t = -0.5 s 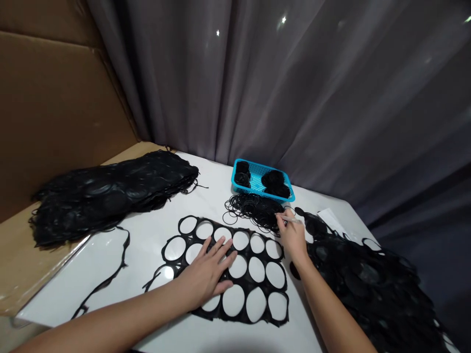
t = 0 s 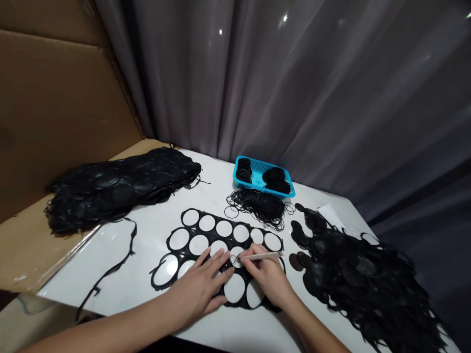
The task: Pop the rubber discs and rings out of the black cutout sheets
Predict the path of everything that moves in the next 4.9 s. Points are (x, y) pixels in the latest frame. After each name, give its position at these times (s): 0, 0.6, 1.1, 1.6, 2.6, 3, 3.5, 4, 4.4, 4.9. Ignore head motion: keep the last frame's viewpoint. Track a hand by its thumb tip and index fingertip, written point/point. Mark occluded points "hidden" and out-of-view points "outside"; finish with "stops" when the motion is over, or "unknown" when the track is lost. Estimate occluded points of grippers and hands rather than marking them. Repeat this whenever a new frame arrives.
white pen-shaped tool: (263, 256) (259, 269) (292, 224) (298, 232) (281, 245) (280, 246) (277, 251) (264, 285) (261, 302) (256, 304)
small bunch of black rubber rings: (238, 258) (245, 258) (273, 227) (270, 239) (256, 253) (252, 253) (249, 258) (245, 276) (251, 284) (251, 283)
left hand: (225, 297)/(235, 272) (223, 295)/(236, 272) (220, 297)/(235, 273) (231, 278)/(239, 260) (249, 244)/(252, 249) (250, 234)/(245, 236) (242, 243)/(250, 244) (214, 312)/(233, 300) (209, 322)/(229, 304) (209, 322)/(230, 306)
right hand: (244, 255)/(245, 263) (241, 266)/(242, 276) (272, 220)/(272, 227) (274, 230)/(277, 236) (259, 247)/(263, 250) (261, 247)/(261, 248) (258, 256)/(262, 259) (241, 285)/(247, 292) (238, 298)/(240, 308) (237, 301)/(238, 310)

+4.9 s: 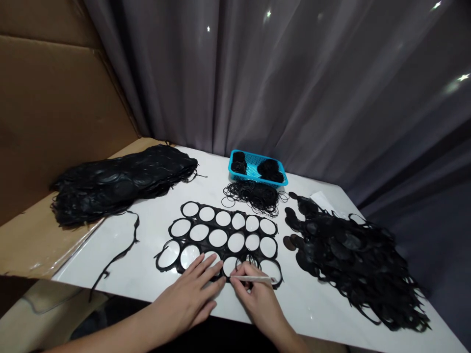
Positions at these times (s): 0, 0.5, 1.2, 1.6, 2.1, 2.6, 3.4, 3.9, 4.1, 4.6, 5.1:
white pen-shaped tool: (252, 278) (243, 302) (304, 232) (285, 232) (232, 268) (233, 273) (261, 211) (235, 236) (234, 239) (221, 271) (254, 196)
small bunch of black rubber rings: (247, 262) (246, 265) (274, 230) (261, 236) (222, 262) (226, 261) (248, 215) (220, 238) (219, 238) (221, 240) (240, 206)
left hand: (210, 297)/(228, 282) (206, 296)/(227, 281) (208, 293)/(225, 279) (199, 279)/(213, 270) (192, 292)/(208, 280) (191, 291)/(209, 281) (184, 300)/(205, 282) (205, 275)/(213, 254) stops
right hand: (234, 277)/(236, 285) (234, 285)/(226, 288) (278, 226)/(283, 235) (265, 229)/(269, 231) (213, 271)/(215, 278) (215, 273)/(214, 281) (247, 209)/(250, 217) (217, 241)/(224, 247) (218, 243)/(223, 250) (220, 259)/(211, 261) (240, 199)/(246, 204)

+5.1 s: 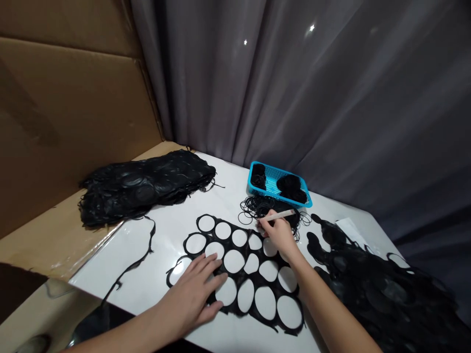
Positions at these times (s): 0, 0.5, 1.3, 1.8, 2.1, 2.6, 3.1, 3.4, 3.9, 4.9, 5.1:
white pen-shaped tool: (277, 216) (278, 219) (260, 242) (258, 243) (246, 261) (266, 201) (239, 227) (238, 230) (236, 229) (223, 223) (222, 222)
small bunch of black rubber rings: (261, 225) (258, 225) (245, 235) (244, 235) (242, 235) (248, 214) (227, 229) (228, 229) (227, 218) (212, 221) (212, 220)
left hand: (216, 298)/(229, 276) (234, 282)/(240, 257) (234, 282)/(238, 250) (234, 282)/(238, 249) (232, 282)/(237, 250) (233, 285)/(237, 251) (222, 278)/(221, 245) (222, 276)/(223, 244) (220, 277)/(222, 246) (206, 263)/(206, 237) (206, 263)/(207, 237)
right hand: (261, 216)/(267, 223) (257, 217)/(261, 221) (241, 241)/(246, 248) (241, 242)/(245, 251) (243, 243)/(242, 250) (246, 206)/(253, 211) (221, 232)/(230, 237) (223, 234)/(227, 240) (236, 222)/(236, 226) (207, 229)/(213, 232) (208, 229)/(212, 233)

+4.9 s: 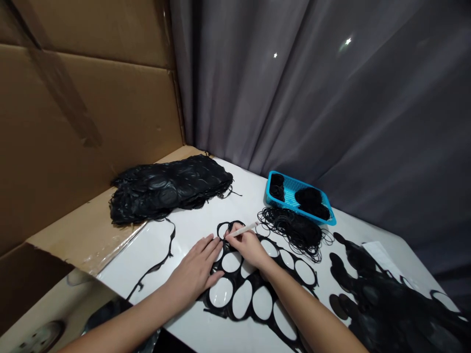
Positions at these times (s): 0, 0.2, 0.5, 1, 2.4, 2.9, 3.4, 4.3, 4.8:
black rubber cutout sheet: (252, 277) (252, 277) (252, 277) (262, 277) (303, 291) (299, 281) stops
white pen-shaped tool: (243, 230) (242, 230) (237, 240) (335, 240) (364, 272) (303, 281) (294, 285) (310, 245) (276, 260)
small bunch of black rubber rings: (232, 227) (232, 227) (230, 225) (304, 238) (320, 265) (289, 268) (289, 268) (282, 250) (261, 252)
left hand: (224, 271)/(225, 244) (224, 270)/(226, 244) (224, 270)/(227, 245) (245, 267)/(250, 250) (296, 257)/(304, 253) (256, 298)/(270, 277) (255, 297)/(269, 278) (251, 294)/(259, 280) (246, 293)/(257, 280)
right hand: (227, 235)/(233, 239) (227, 235)/(232, 240) (238, 227)/(241, 231) (310, 231)/(312, 231) (338, 264)/(335, 267) (279, 273)/(284, 283) (275, 279)/(274, 286) (287, 242)/(287, 247) (258, 261)/(262, 268)

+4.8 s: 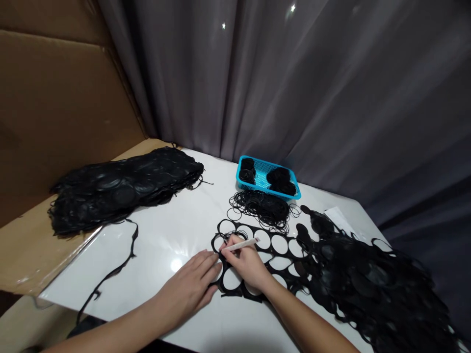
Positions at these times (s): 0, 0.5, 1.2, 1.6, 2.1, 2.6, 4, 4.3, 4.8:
black rubber cutout sheet: (260, 259) (260, 259) (260, 259) (260, 259) (260, 259) (252, 263) (255, 263) (265, 265) (283, 262)
white pen-shaped tool: (241, 245) (231, 272) (282, 244) (262, 283) (248, 317) (272, 239) (291, 234) (290, 237) (316, 212)
small bunch of black rubber rings: (226, 240) (225, 236) (257, 245) (247, 264) (236, 270) (252, 243) (279, 228) (261, 240) (278, 217)
left hand: (214, 282)/(224, 268) (212, 283)/(224, 267) (219, 292)/(231, 283) (223, 313)/(235, 290) (223, 313)/(232, 291) (216, 320)/(232, 302) (197, 317)/(213, 308) (213, 289)/(219, 291) (265, 244)/(263, 224)
right hand: (223, 249)/(228, 255) (230, 244)/(229, 252) (261, 244)/(262, 247) (240, 282)/(245, 291) (241, 291)/(232, 297) (250, 239)/(260, 248) (274, 223)/(274, 233) (264, 238)/(275, 248) (286, 212)/(295, 222)

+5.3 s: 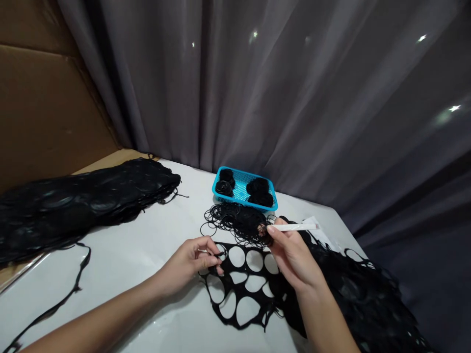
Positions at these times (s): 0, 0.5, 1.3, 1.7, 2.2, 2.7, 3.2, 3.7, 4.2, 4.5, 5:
black rubber cutout sheet: (246, 284) (243, 283) (243, 285) (241, 290) (226, 302) (224, 299) (214, 301) stops
white pen-shaped tool: (293, 227) (298, 228) (303, 223) (317, 225) (266, 239) (285, 235) (270, 235) (253, 247) (271, 247) (267, 249) (284, 227)
small bunch of black rubber rings: (263, 231) (267, 233) (275, 229) (281, 226) (228, 256) (244, 244) (235, 254) (221, 266) (230, 243) (230, 266) (240, 238)
left hand: (222, 257)/(218, 256) (211, 242)/(206, 250) (213, 243)/(205, 256) (221, 263)/(211, 275) (230, 264)/(229, 251) (234, 254)/(239, 239) (236, 254)/(246, 221) (222, 279)/(250, 230) (229, 232)/(235, 205) (233, 280)/(255, 238) (236, 230)/(244, 235)
right hand: (269, 225)/(279, 235) (271, 229)/(285, 239) (282, 222)/(291, 232) (282, 223)/(293, 233) (236, 248)/(247, 254) (253, 240)/(262, 248) (240, 242)/(248, 249) (226, 267)/(234, 265) (240, 259)/(250, 260) (238, 267)/(249, 266) (258, 235)/(265, 241)

